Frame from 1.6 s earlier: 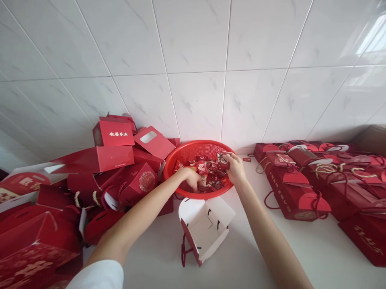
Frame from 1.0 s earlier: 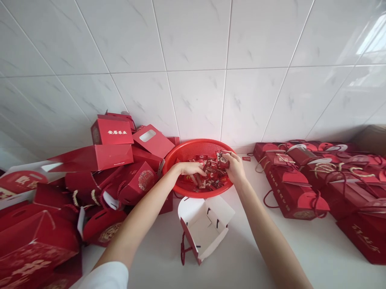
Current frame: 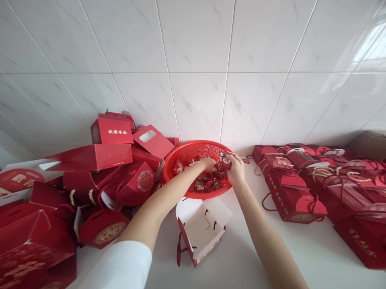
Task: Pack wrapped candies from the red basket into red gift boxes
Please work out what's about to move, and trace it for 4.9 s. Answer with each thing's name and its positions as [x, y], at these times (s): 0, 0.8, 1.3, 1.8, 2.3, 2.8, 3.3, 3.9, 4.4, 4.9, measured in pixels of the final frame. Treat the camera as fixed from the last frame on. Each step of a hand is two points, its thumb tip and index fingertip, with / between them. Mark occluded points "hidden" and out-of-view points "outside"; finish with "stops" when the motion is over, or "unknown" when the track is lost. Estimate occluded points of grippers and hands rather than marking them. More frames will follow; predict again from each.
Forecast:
left hand: [214, 171]/[216, 169] [216, 158]/[220, 151] [218, 178]/[220, 174] [213, 182]/[211, 173] [210, 190]/[212, 185] [209, 172]/[217, 166] [208, 170]/[216, 160] [210, 177]/[215, 171] [216, 171]/[210, 170] [223, 153]/[220, 155]

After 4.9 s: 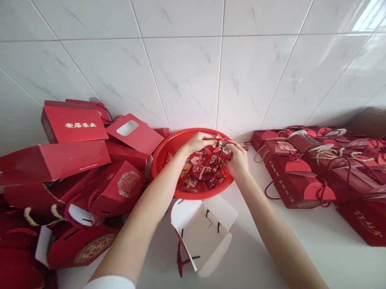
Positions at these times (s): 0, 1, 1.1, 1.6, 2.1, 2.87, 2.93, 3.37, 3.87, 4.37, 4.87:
small red gift box with white interior: [203, 234] [203, 234] [203, 234] [203, 234] [202, 245] [206, 252] [210, 250] [213, 256] [215, 252] [216, 251] [217, 247]
handful of red wrapped candies: [225, 150] [226, 150] [226, 150] [244, 157] outside outside outside hidden hidden hidden hidden
left hand: [221, 142]/[217, 145] [217, 177]/[221, 173] [217, 176]/[221, 172] [206, 200]/[212, 186] [177, 246]/[182, 216] [183, 264]/[190, 221] [189, 263]/[194, 220] [204, 251]/[208, 203] [218, 259]/[211, 240] [209, 263]/[214, 239] [196, 254]/[211, 237]
right hand: [225, 144]/[227, 143] [229, 145]/[232, 146] [229, 145]/[232, 146] [236, 150]/[236, 148] [206, 224]/[197, 239] [222, 224]/[223, 211] [227, 230]/[226, 215] outside/[216, 259] [224, 256]/[227, 225] [240, 239]/[243, 242] [222, 244]/[213, 239]

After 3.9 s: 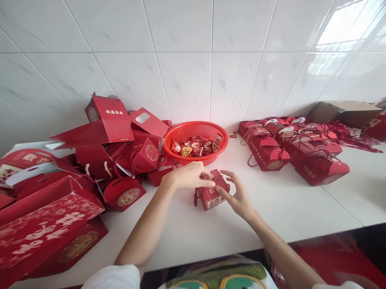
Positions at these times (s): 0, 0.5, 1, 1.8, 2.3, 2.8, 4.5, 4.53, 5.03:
small red gift box with white interior: [212, 189] [213, 191] [212, 188] [212, 184] [217, 179] [220, 177] [340, 163] [340, 162] [326, 162]
left hand: [213, 184]/[209, 182] [208, 191]/[211, 183] [200, 189]/[209, 182] [197, 182]/[198, 180] [203, 174]/[204, 172] [213, 166]/[208, 164] [247, 206]/[236, 207] [247, 207]/[237, 207] [228, 175]/[225, 178]
right hand: [217, 185]/[219, 173] [227, 177]/[229, 180] [216, 179]/[210, 179] [216, 178]/[212, 181] [221, 174]/[217, 176] [224, 172]/[220, 174] [332, 159]/[351, 157] [332, 159]/[350, 158] unknown

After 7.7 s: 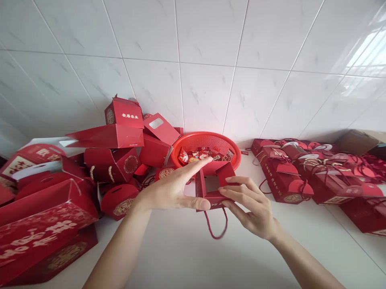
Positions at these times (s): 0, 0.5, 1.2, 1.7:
red gift box with round gold emblem and red cord: [215, 185] [220, 175] [228, 157] [215, 160]
left hand: [211, 204]/[213, 158] [209, 200]/[210, 145] [191, 147]/[201, 149] [188, 154]/[196, 160]
right hand: [227, 200]/[218, 193] [227, 173]/[230, 145] [246, 157]/[233, 151] [239, 165]/[223, 157]

